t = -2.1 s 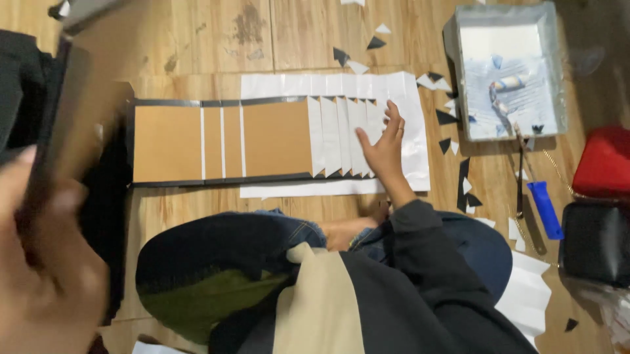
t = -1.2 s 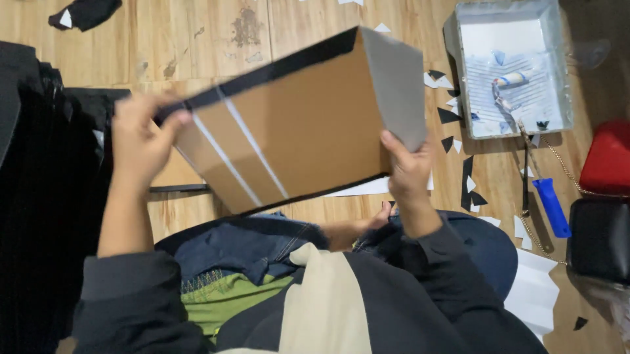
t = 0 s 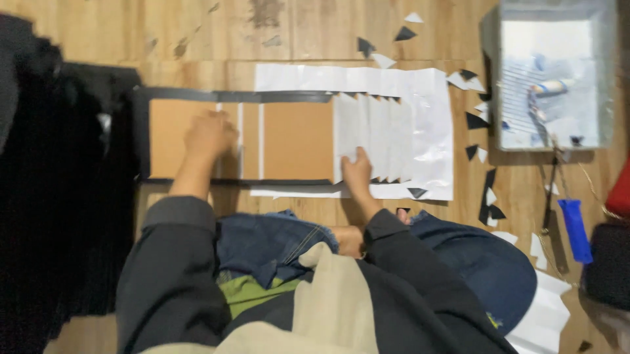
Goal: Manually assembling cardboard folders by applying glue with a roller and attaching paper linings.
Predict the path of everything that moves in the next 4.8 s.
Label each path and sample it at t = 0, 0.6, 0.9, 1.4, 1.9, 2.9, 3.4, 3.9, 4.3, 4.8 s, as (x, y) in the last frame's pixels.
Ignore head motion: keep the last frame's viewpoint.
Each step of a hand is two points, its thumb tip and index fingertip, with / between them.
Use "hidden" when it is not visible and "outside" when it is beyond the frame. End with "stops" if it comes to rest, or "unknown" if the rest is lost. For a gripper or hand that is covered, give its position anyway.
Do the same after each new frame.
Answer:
brown cardboard folder with black edges: (251, 138) (247, 140) (241, 137) (236, 131) (239, 134) (222, 129) (218, 131) (224, 130) (216, 132) (216, 133)
left hand: (229, 138)/(224, 120) (154, 158)/(134, 151) (155, 146)/(133, 143) (157, 129)/(141, 133) (155, 136)/(153, 123) (134, 125)/(127, 120) (121, 131)/(111, 104) (148, 116)/(137, 71) (279, 154)/(282, 145) (271, 158)/(285, 141)
right hand: (345, 156)/(359, 148) (336, 160)/(354, 145) (335, 158)/(347, 143) (324, 150)/(330, 139) (334, 150)/(337, 151) (328, 139)/(332, 160) (316, 149)/(328, 155) (318, 149)/(334, 143) (415, 125)/(422, 115) (576, 189)/(547, 193)

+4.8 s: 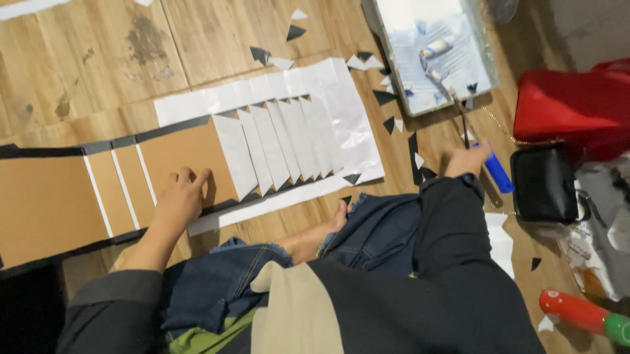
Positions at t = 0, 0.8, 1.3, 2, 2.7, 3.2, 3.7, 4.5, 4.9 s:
glue roller with blue handle: (471, 123) (433, 52) (414, 65) (427, 91) (387, 125) (291, 158) (289, 117) (317, 89) (393, 90)
right hand: (484, 134)/(465, 144) (424, 64)/(432, 55) (407, 101)/(408, 89) (417, 118)/(412, 104) (456, 97)/(432, 114) (310, 116)/(320, 122) (300, 68)/(311, 80) (345, 44)/(340, 66) (424, 41)/(431, 53)

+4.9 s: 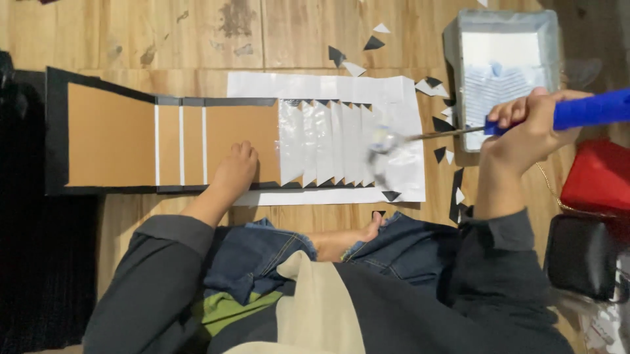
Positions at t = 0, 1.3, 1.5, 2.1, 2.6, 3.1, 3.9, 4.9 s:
glue roller with blue handle: (492, 128) (458, 185) (456, 180) (456, 179) (522, 198) (500, 158) (498, 100) (396, 149)
left hand: (243, 168)/(249, 151) (81, 123)/(53, 123) (62, 117)/(33, 118) (102, 149)/(123, 144) (244, 162)/(241, 148) (253, 176)/(246, 143) (246, 174)/(244, 141) (250, 178)/(246, 142)
right hand: (531, 90)/(538, 103) (463, 148)/(474, 160) (462, 142)/(475, 154) (480, 139)/(488, 151) (540, 159)/(553, 169) (514, 121)/(519, 136) (525, 75)/(531, 81) (411, 113)/(422, 122)

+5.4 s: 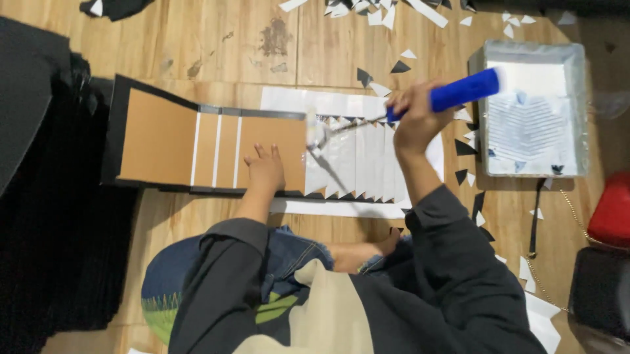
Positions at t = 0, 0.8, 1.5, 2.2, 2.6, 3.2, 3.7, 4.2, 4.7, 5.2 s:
brown cardboard folder with black edges: (222, 149) (222, 149) (222, 149) (222, 149) (222, 149) (228, 149) (228, 147) (223, 138) (230, 138) (233, 140)
stack of cardboard folders with white flaps: (366, 159) (366, 159) (366, 159) (366, 159) (366, 159) (371, 157) (372, 151) (368, 139) (373, 138) (378, 139)
glue roller with blue handle: (402, 113) (434, 185) (525, 191) (536, 195) (542, 193) stops
left hand: (269, 182)/(271, 148) (271, 180)/(271, 146) (275, 174)/(272, 144) (275, 179)/(271, 146) (291, 177)/(280, 175) (293, 191)/(283, 201) (278, 181)/(276, 195) (271, 166)/(262, 174) (273, 168)/(270, 167) (234, 174)/(222, 192)
right hand: (426, 78)/(432, 88) (448, 157)/(458, 166) (544, 166)/(561, 169) (573, 218)/(550, 208) (356, 190)/(351, 196) (348, 196)/(344, 198) (349, 190)/(347, 193) (355, 180)/(353, 181) (355, 177)/(360, 178) (358, 180)/(364, 179)

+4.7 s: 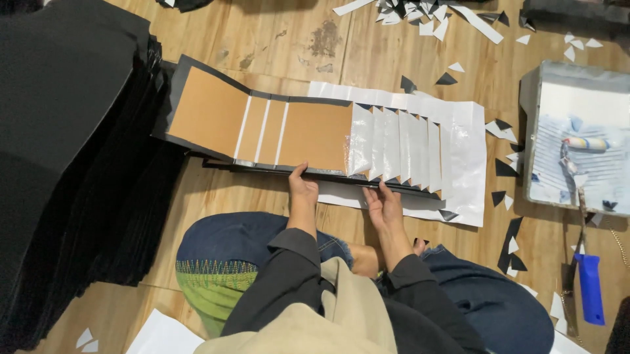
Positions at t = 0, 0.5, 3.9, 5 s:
stack of cardboard folders with white flaps: (406, 148) (410, 149) (267, 34) hidden
creased white paper sheet: (394, 153) (394, 153) (409, 161) (389, 156)
left hand: (303, 164)/(300, 163) (266, 164)/(253, 180) unknown
right hand: (382, 184)/(386, 185) (384, 187)/(390, 187) (328, 209)/(338, 195) (436, 183)/(438, 178)

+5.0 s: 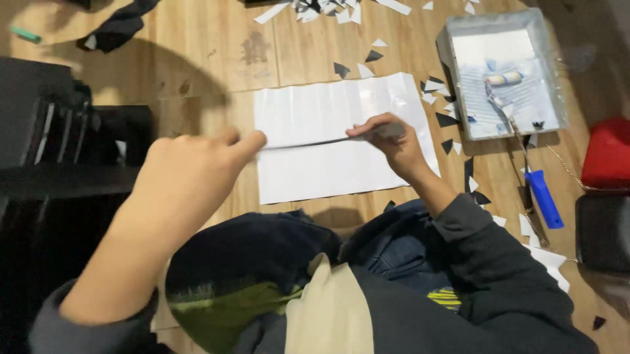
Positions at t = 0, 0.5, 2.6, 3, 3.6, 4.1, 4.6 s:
brown cardboard folder with black edges: (295, 144) (292, 143) (298, 146) (303, 142) (321, 131) stops
brown cardboard folder with black edges: hidden hidden (31, 122) (13, 135) (254, 152) (304, 114) (290, 152)
left hand: (206, 159)/(231, 151) (260, 129)/(262, 108) (27, 179)/(25, 187) (36, 183)/outside (289, 168)/(295, 159) (221, 117)/(214, 97) (275, 189)/(281, 147)
right hand: (370, 132)/(369, 127) (381, 126)/(389, 121) (337, 193)/(324, 163) (348, 178)/(334, 156) (386, 152)/(395, 120) (407, 107)/(413, 111) (373, 148)/(377, 141)

